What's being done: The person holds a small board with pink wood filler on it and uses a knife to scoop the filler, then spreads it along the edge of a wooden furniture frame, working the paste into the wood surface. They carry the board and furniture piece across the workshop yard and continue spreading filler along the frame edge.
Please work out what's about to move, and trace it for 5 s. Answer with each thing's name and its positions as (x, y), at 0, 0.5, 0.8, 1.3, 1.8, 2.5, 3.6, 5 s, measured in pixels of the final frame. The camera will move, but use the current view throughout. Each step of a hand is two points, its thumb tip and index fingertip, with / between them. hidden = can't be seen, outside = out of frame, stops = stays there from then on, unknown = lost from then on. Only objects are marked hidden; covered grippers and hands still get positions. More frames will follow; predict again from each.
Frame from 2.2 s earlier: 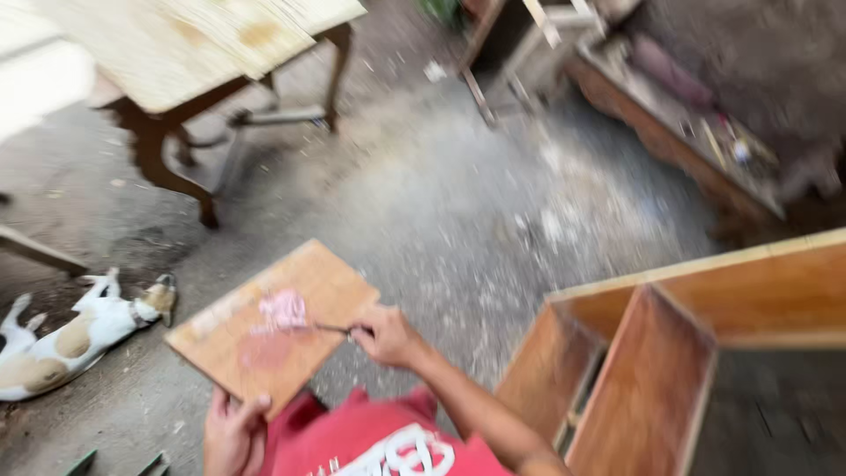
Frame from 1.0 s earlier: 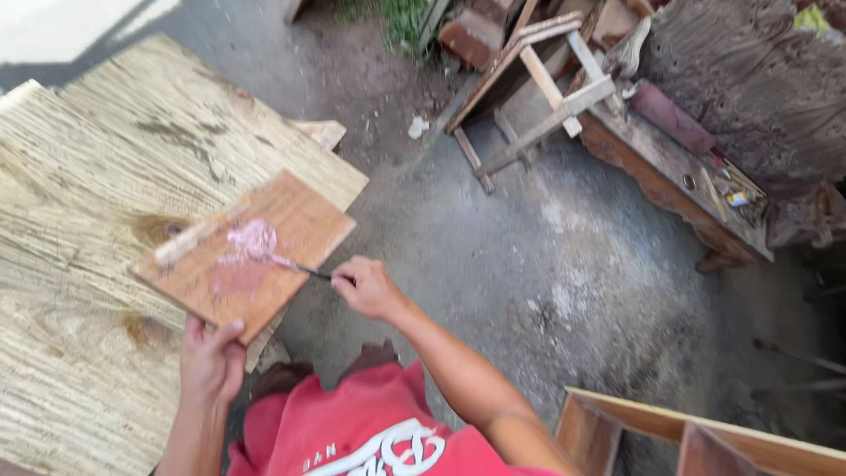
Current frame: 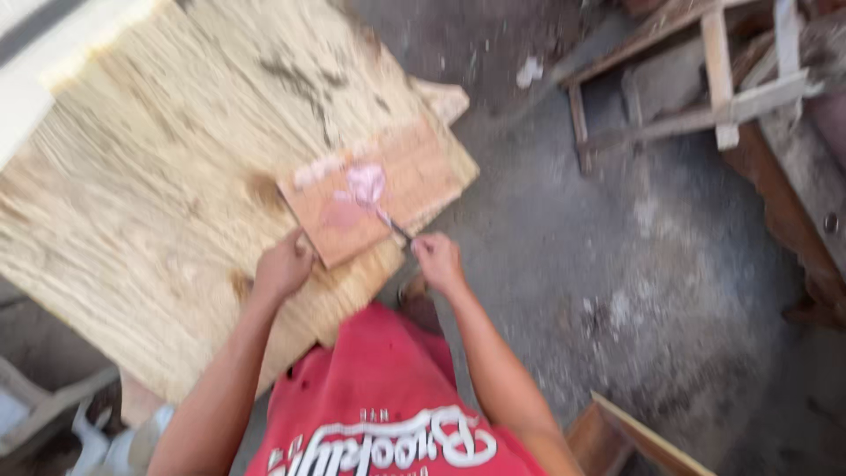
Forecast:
small wooden board with pink filler: (370, 192) (364, 183) (367, 179) (371, 179) (362, 180) (364, 173) (356, 178) (354, 186)
dark-handled knife: (395, 227) (412, 209) (387, 219) (408, 206) (381, 204) (362, 211) stops
left hand: (315, 253)/(296, 220) (318, 245)/(271, 182) (323, 250)/(277, 179) (325, 260)/(279, 190) (316, 254)/(273, 183) (319, 245)/(274, 176) (313, 251)/(267, 178) (312, 259)/(269, 186)
right hand: (410, 235)/(411, 231) (416, 229)/(416, 216) (407, 230)/(404, 217) (417, 227)/(418, 216) (387, 222)/(384, 212) (384, 211)/(383, 201) (379, 218)/(376, 208) (388, 218)/(387, 208)

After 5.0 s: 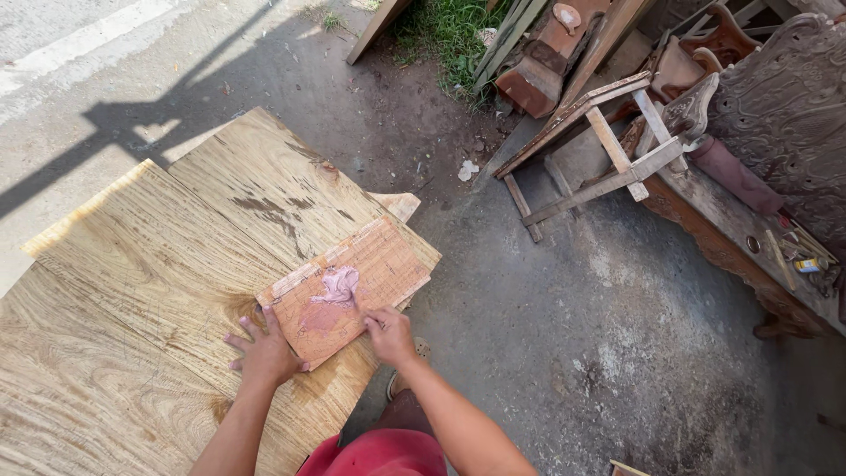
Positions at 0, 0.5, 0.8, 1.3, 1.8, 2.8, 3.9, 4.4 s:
dark-handled knife: (360, 311) (370, 310) (364, 318) (387, 284) (363, 305) (374, 295) (379, 284) (366, 312)

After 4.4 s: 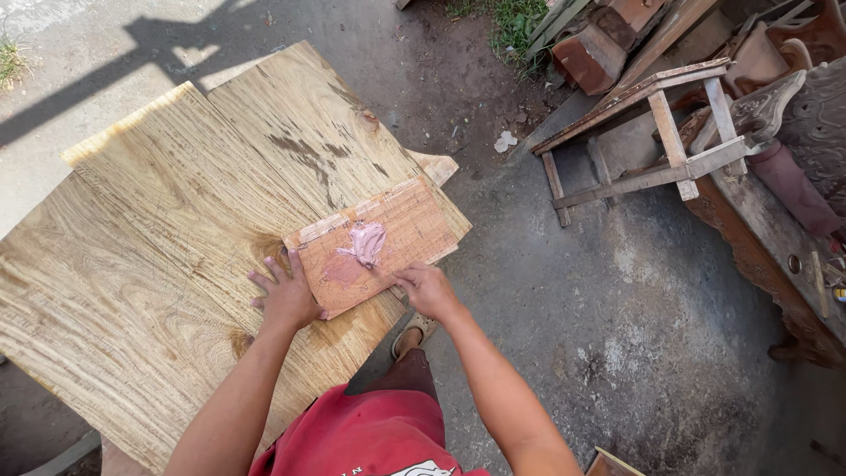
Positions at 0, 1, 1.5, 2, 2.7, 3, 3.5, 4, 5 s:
small wooden board with pink filler: (370, 247) (377, 240) (378, 244) (377, 241) (373, 238) (371, 238) (370, 237) (368, 235) (388, 226)
dark-handled knife: (386, 275) (392, 272) (397, 267) (396, 279) (394, 269) (381, 260) (394, 249) (433, 241) (441, 260)
left hand: (329, 315)/(291, 251) (333, 318)/(294, 251) (332, 315)/(294, 249) (333, 313)/(293, 248) (331, 307)/(292, 242) (331, 308)/(292, 241) (331, 302)/(293, 235) (330, 302)/(290, 234) (335, 285)/(306, 212)
right hand: (401, 278)/(396, 271) (409, 275)/(405, 266) (419, 276)/(413, 267) (415, 287)/(417, 291) (408, 281)/(411, 284) (411, 268)/(402, 253) (405, 274)/(402, 251) (446, 260)/(438, 250) (449, 278)/(446, 270)

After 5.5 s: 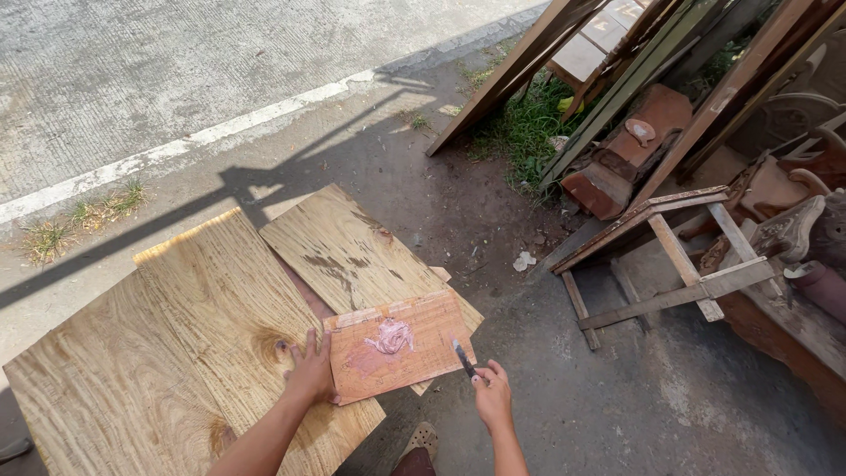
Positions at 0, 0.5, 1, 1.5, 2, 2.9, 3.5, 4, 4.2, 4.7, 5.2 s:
small wooden board with pink filler: (398, 346) (393, 346) (393, 362) (388, 372) (390, 369) (388, 370) (384, 369) (382, 367) (381, 367) (374, 370) (372, 371)
dark-handled knife: (464, 360) (444, 344) (459, 348) (451, 415) (443, 417) (435, 430) (456, 413) (463, 392) (451, 419) (407, 425) (412, 453)
left hand: (341, 403)/(331, 326) (336, 403)/(323, 323) (339, 421)/(326, 343) (333, 431)/(316, 357) (335, 428)/(317, 353) (331, 426)/(315, 357) (329, 423)/(312, 353) (322, 420)/(308, 351) (322, 408)/(310, 344) (316, 407)/(306, 343) (316, 413)/(303, 347)
right hand: (473, 374)/(473, 366) (454, 353)/(448, 350) (469, 356)/(466, 350) (452, 422)/(448, 416) (443, 423)/(434, 428) (449, 430)/(444, 434) (451, 430)/(445, 433) (464, 408)/(461, 406) (450, 426)/(454, 420) (404, 438)/(408, 418) (412, 458)/(414, 438)

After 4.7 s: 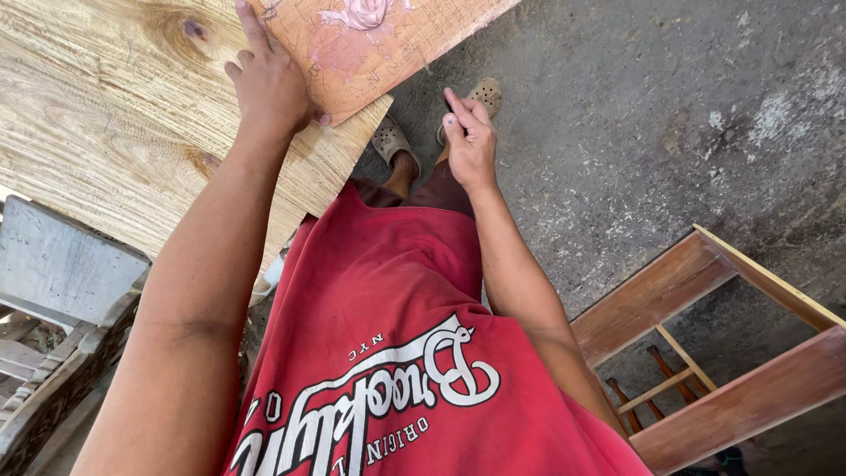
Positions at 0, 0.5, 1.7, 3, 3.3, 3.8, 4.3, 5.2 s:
small wooden board with pink filler: (377, 22) (375, 25) (376, 26) outside outside outside (375, 16) (371, 37)
dark-handled knife: (444, 95) (458, 128) (405, 73) (402, 91) (480, 97) (483, 66) (422, 101) (496, 61)
left hand: (316, 100)/(248, 7) (320, 107)/(248, 15) (324, 113)/(249, 14) (312, 87)/outside (317, 91)/outside (311, 102)/(240, 4) (317, 110)/(239, 11) (324, 113)/(250, 22)
right hand: (444, 113)/(444, 85) (458, 134)/(457, 109) (422, 98)/(425, 83) (411, 98)/(416, 93) (486, 106)/(484, 103) (497, 88)/(500, 71) (454, 118)/(453, 101) (493, 94)/(494, 72)

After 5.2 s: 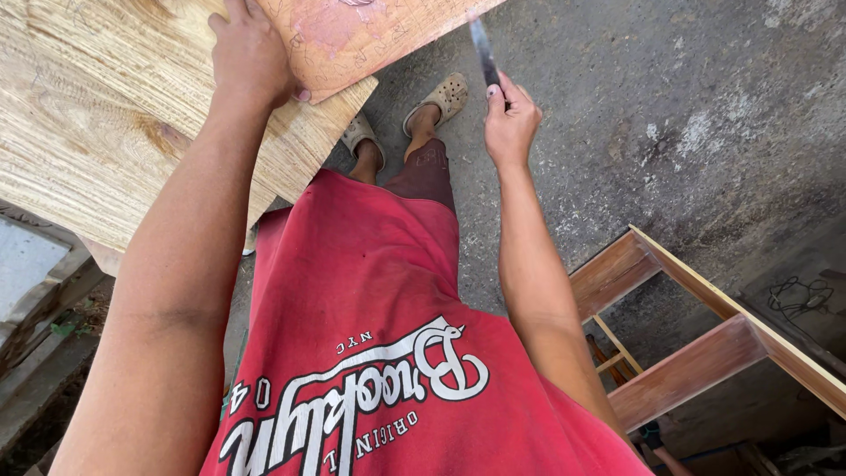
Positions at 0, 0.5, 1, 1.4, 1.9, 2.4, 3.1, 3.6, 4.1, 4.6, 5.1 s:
small wooden board with pink filler: (364, 20) (374, 4) (374, 19) (382, 8) outside outside outside outside outside outside outside
dark-handled knife: (485, 58) (479, 67) (482, 57) (530, 10) (469, 3) (410, 26) (410, 15) outside outside outside (399, 19)
left hand: (309, 94)/outside (304, 85)/outside (315, 99)/outside (320, 93)/outside (313, 91)/outside (316, 88)/outside (329, 89)/outside (328, 71)/outside (329, 79)/outside stops
right hand: (480, 90)/(483, 69) (480, 93)/(484, 72) (518, 81)/(511, 70) (545, 32)/(540, 20) (480, 44)/(478, 22) (446, 47)/(445, 17) (436, 39)/(428, 17) (473, 11)/outside (450, 24)/outside (428, 28)/outside (429, 30)/(423, 9)

